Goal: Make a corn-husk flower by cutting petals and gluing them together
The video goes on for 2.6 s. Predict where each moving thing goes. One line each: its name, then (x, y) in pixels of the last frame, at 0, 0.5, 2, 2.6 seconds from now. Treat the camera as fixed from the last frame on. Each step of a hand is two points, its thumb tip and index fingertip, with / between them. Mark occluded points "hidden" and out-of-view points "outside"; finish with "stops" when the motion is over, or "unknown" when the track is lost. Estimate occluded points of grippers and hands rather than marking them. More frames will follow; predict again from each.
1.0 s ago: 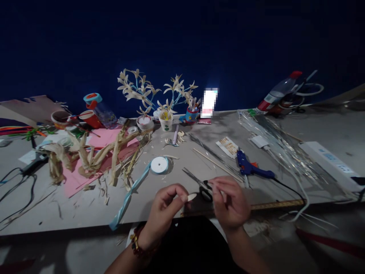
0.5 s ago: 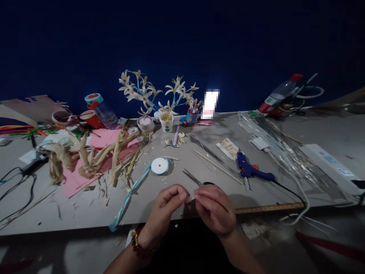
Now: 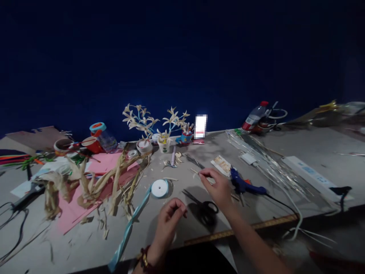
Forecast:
cut corn-husk petal: (194, 172) (183, 158) hidden hidden
left hand: (185, 206)/(185, 213) (183, 201)/(185, 208) (132, 211)/(131, 210) (129, 191)/(128, 186)
right hand: (201, 174)/(200, 177) (182, 156)/(185, 157) (205, 205)/(195, 200) (222, 188)/(217, 186)

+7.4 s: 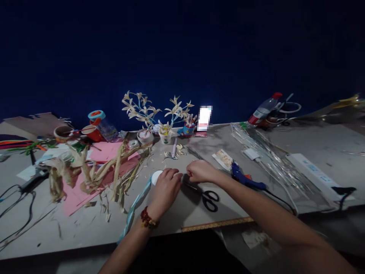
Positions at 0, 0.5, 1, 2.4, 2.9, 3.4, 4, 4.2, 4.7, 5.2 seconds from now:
black-handled scissors: (203, 195) (203, 195) (203, 195) (217, 175) (200, 207) (200, 208) (199, 208) (199, 207) (199, 208) (197, 211)
small corn-husk piece: (184, 175) (182, 177) (181, 183) (188, 191) (190, 189) (188, 191) (188, 192) (188, 193) (190, 196) (190, 202)
left hand: (180, 182)/(184, 177) (179, 182)/(180, 185) (179, 178)/(180, 182) (191, 187)/(190, 193) (192, 188)/(191, 194) (191, 189)/(189, 195) (190, 190)/(188, 196) (190, 191)/(190, 197) (192, 201)/(195, 180) (190, 205)/(195, 195)
right hand: (192, 178)/(191, 177) (191, 175)/(190, 175) (214, 203)/(213, 201) (207, 183)/(211, 185) (197, 218)/(207, 217) (196, 217)/(207, 217) (192, 215)/(205, 216) (192, 214)/(204, 216) (195, 216)/(205, 218) (194, 221)/(205, 221)

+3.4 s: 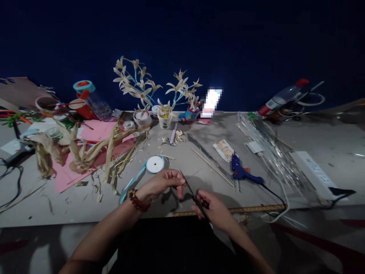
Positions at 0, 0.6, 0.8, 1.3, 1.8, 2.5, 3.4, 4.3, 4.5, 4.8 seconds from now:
black-handled scissors: (194, 197) (194, 197) (194, 196) (194, 197) (192, 200) (196, 195) (195, 180) (193, 177) stops
small corn-husk piece: (185, 181) (184, 182) (185, 183) (187, 186) (186, 193) (188, 182) (189, 174) (186, 170) stops
left hand: (188, 179)/(185, 186) (187, 180)/(184, 186) (187, 181)/(186, 187) (188, 192)/(194, 170) (186, 197)/(192, 186) (190, 180)/(188, 186) (191, 173)/(188, 176) (188, 170)/(186, 171) stops
right hand: (190, 206)/(201, 206) (186, 203)/(199, 205) (186, 203)/(198, 205) (189, 205)/(198, 207) (188, 211)/(199, 211) (188, 200)/(202, 203) (188, 185)/(199, 189) (189, 181)/(196, 185) stops

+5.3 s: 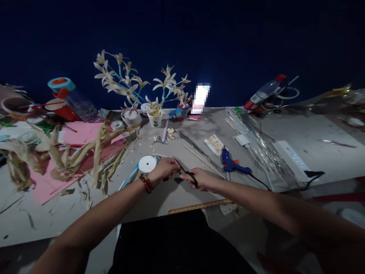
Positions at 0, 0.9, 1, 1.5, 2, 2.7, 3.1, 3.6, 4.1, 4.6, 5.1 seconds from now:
black-handled scissors: (185, 173) (194, 170) (193, 169) (194, 170) (195, 165) stops
small corn-husk piece: (179, 167) (184, 145) (187, 148) (188, 163) (180, 175) (175, 179) (176, 181) (176, 183) hidden hidden hidden
left hand: (181, 167)/(179, 170) (188, 143)/(187, 141) (190, 147)/(187, 147) (185, 162)/(180, 164) (180, 172)/(176, 170) (173, 172)/(172, 174) (174, 173)/(173, 176) (173, 175)/(171, 180) (143, 166)/(145, 171) (125, 178)/(126, 176) (125, 178)/(126, 174)
right hand: (178, 176)/(188, 182) (195, 174)/(203, 172) (197, 173)/(202, 170) (197, 174)/(199, 170) (179, 177)/(180, 180) (179, 180)/(178, 185) (179, 182)/(178, 186) (178, 184)/(177, 188) (183, 178)/(183, 180) (180, 178)/(179, 181) (181, 174)/(179, 177)

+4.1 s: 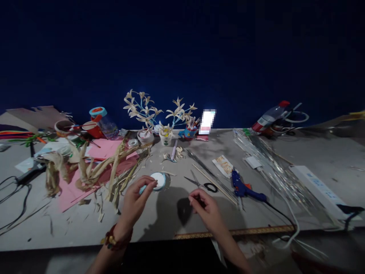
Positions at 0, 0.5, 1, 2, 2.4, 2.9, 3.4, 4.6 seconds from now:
light blue ribbon spool: (158, 180) (158, 180) (158, 180) (155, 176) (126, 179) (154, 183) stops
left hand: (154, 182)/(155, 187) (136, 192)/(136, 191) (136, 193)/(136, 189) (156, 182)/(158, 167) (130, 185)/(130, 167) (158, 190)/(161, 173) (162, 173)/(162, 176) (180, 162)/(184, 161)
right hand: (190, 197)/(190, 200) (188, 197)/(187, 201) (188, 194)/(187, 197) (192, 193)/(190, 196) (195, 188)/(194, 191) (195, 191)/(194, 193) (194, 192)/(192, 195) (187, 192)/(184, 195)

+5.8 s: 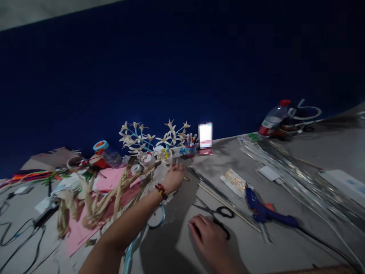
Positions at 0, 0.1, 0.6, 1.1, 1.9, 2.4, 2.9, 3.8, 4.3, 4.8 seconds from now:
long corn-husk strip: hidden hidden hidden (140, 192) (127, 211) (164, 228) (171, 226) (173, 227) (175, 232) (114, 224)
left hand: (181, 175)/(186, 174) (182, 175)/(187, 173) (151, 176)/(156, 174) unknown
right hand: (195, 223)/(192, 226) (195, 223)/(192, 226) (193, 222)/(192, 225) (194, 218)/(193, 223) (186, 225)/(188, 231) (158, 234)/(166, 235) (172, 235)/(174, 240) (176, 237)/(177, 244) (176, 238)/(176, 244) (247, 197)/(248, 204)

